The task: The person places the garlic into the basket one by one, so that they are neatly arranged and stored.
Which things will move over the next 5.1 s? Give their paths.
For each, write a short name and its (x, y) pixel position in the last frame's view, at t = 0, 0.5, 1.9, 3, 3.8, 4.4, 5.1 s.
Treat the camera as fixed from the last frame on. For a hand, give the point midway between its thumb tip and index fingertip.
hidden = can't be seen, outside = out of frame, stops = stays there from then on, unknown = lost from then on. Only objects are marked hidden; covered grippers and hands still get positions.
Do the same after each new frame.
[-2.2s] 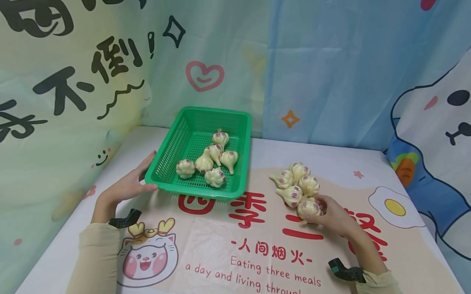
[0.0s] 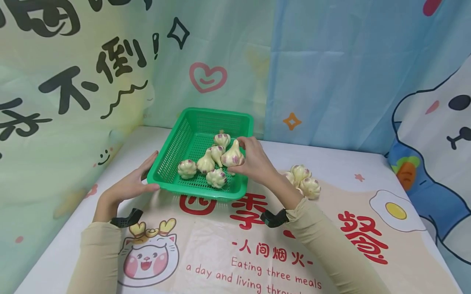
white garlic bulb with purple streaks: (233, 156) (228, 153) (221, 161) (222, 167) stops
right hand: (238, 154) (232, 148) (225, 156) (224, 159) (250, 146) (292, 167) (315, 184)

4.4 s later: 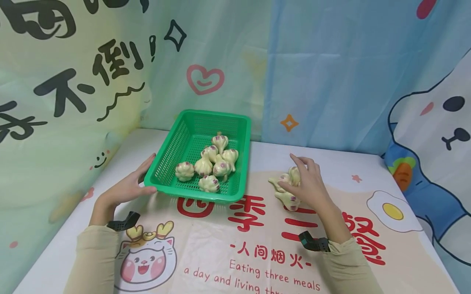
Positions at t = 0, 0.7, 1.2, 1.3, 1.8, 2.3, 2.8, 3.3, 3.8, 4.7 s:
white garlic bulb with purple streaks: (308, 189) (308, 189) (308, 189) (307, 189) (308, 189) (312, 189) (313, 181) (292, 171) (260, 165) (218, 165)
right hand: (290, 168) (312, 185) (317, 181) (317, 181) (310, 184) (315, 183) (313, 175) (295, 166) (261, 161) (221, 160)

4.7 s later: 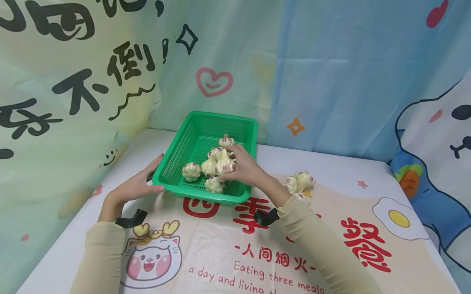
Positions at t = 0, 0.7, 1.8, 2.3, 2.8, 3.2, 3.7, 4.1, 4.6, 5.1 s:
white garlic bulb with purple streaks: (225, 166) (220, 165) (216, 172) stops
white garlic bulb with purple streaks: (303, 180) (303, 180) (303, 180) (303, 180) (303, 180) (304, 180) (303, 180) (304, 180) (308, 178) (307, 169)
right hand: (228, 161) (224, 160) (234, 160) (300, 160) (311, 175) (309, 181) (309, 182) (308, 182) (312, 180) (309, 172)

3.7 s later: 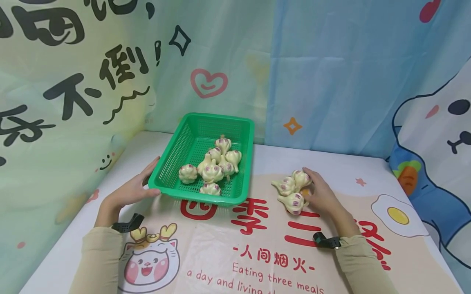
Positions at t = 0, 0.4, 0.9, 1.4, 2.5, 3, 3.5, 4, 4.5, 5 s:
white garlic bulb with purple streaks: (300, 180) (301, 180) (306, 177) (304, 168) (252, 155) (238, 158) (232, 161) (230, 164) (227, 167) (225, 171)
right hand: (306, 181) (306, 181) (309, 179) (306, 171) (256, 159) (244, 161) (237, 164) (235, 165) (234, 170) (232, 175)

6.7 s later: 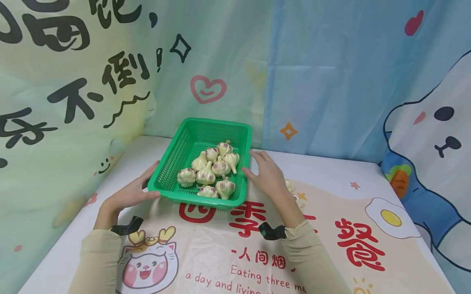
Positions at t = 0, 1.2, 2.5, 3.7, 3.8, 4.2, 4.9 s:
white garlic bulb with purple streaks: (289, 187) (283, 186) (281, 183) (281, 178) (281, 176) (276, 168) (249, 151)
right hand: (252, 160) (287, 181) (283, 179) (284, 177) (284, 176) (277, 169) (253, 154)

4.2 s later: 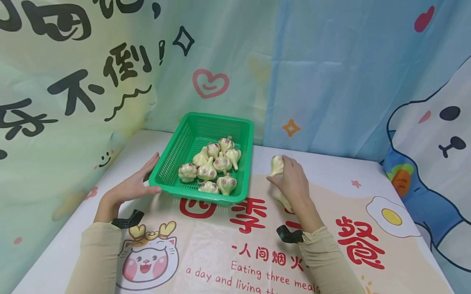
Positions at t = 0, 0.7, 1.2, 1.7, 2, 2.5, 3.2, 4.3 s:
white garlic bulb with purple streaks: (278, 165) (252, 148) (235, 151) (230, 151) (229, 151) (229, 153) (227, 159) (230, 161)
right hand: (279, 166) (255, 151) (241, 152) (235, 153) (235, 152) (234, 153) (233, 158) (281, 165)

